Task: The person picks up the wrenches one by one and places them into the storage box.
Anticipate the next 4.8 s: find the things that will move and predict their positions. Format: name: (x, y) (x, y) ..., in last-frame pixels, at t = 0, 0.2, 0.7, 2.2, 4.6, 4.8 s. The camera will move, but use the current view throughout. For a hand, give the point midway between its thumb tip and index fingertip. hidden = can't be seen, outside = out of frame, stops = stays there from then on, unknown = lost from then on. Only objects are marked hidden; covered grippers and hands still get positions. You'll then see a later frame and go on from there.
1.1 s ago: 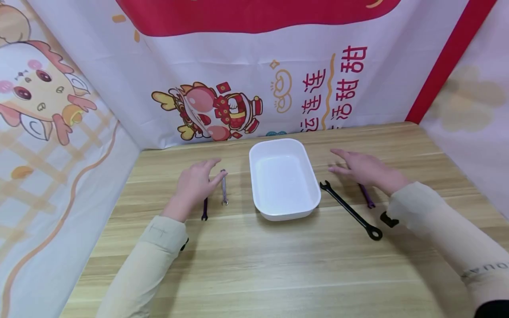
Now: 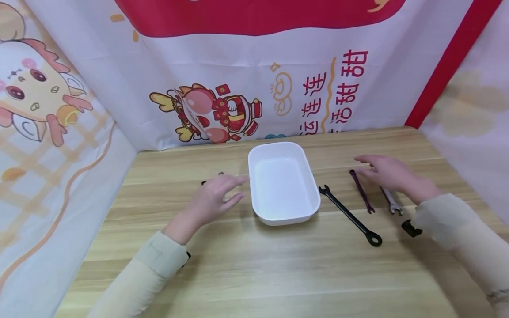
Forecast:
left hand: (244, 188) (247, 194) (256, 210) (261, 221) stops
right hand: (350, 164) (354, 165) (369, 171) (377, 190) unknown

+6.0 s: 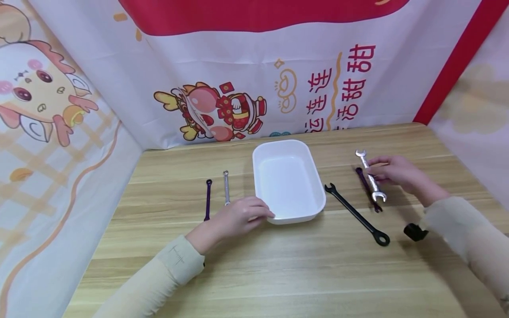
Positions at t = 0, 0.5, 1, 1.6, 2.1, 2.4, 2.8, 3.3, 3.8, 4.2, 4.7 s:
large silver open-end wrench: (370, 175) (361, 172) (344, 169) (316, 169) (300, 167) (291, 169) (280, 175) (274, 181) (273, 184) (271, 185) (270, 188)
right hand: (360, 169) (351, 166) (335, 162) (308, 162) (293, 162) (284, 163) (274, 169) (269, 175) (268, 179) stops

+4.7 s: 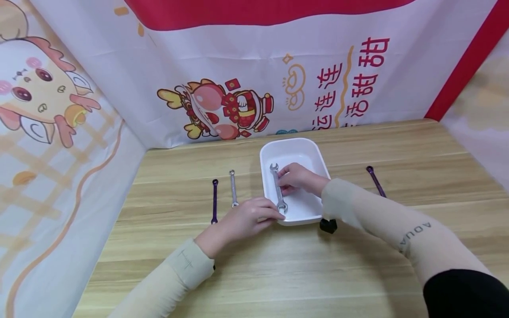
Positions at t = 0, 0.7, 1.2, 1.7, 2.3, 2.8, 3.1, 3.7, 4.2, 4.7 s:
right hand: (274, 182) (273, 184) (274, 184) (275, 185) (279, 185) (281, 177) (282, 174) (293, 163) (309, 160) (332, 152)

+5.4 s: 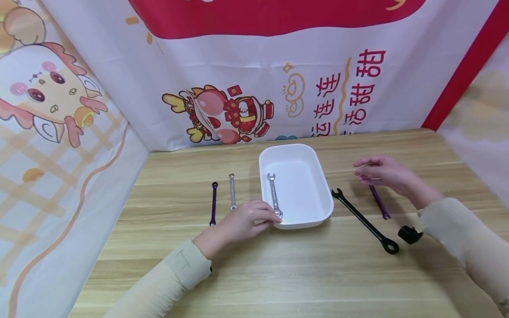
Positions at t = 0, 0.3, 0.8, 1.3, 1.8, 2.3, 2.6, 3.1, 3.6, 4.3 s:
right hand: (350, 169) (357, 173) (364, 179) (365, 183) (364, 185) (365, 189) (365, 190) (363, 189) (361, 188) (360, 184)

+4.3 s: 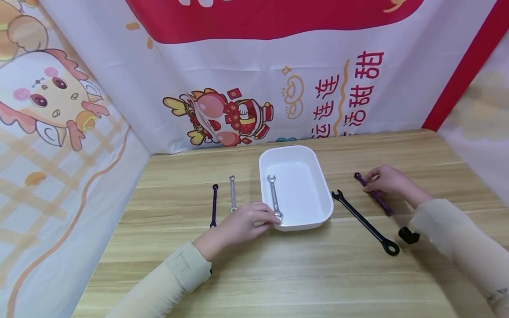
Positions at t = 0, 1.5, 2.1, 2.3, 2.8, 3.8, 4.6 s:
purple combination wrench: (373, 193) (362, 191) (355, 188) (352, 186) (348, 185) (333, 182) (315, 182)
right hand: (360, 186) (352, 182) (344, 179) (342, 177) (338, 174) (324, 173) (308, 172)

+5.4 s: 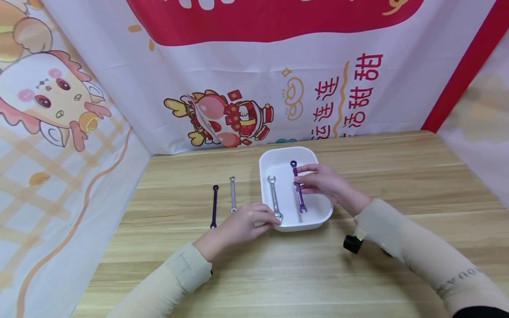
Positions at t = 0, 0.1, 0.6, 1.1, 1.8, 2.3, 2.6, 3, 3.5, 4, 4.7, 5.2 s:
purple combination wrench: (298, 186) (297, 186) (288, 189) (285, 192) (286, 196) (285, 199) stops
right hand: (291, 175) (289, 176) (282, 179) (279, 183) (279, 188) (280, 192) (280, 191) (281, 192) (281, 193) (279, 191) (280, 186) (286, 182)

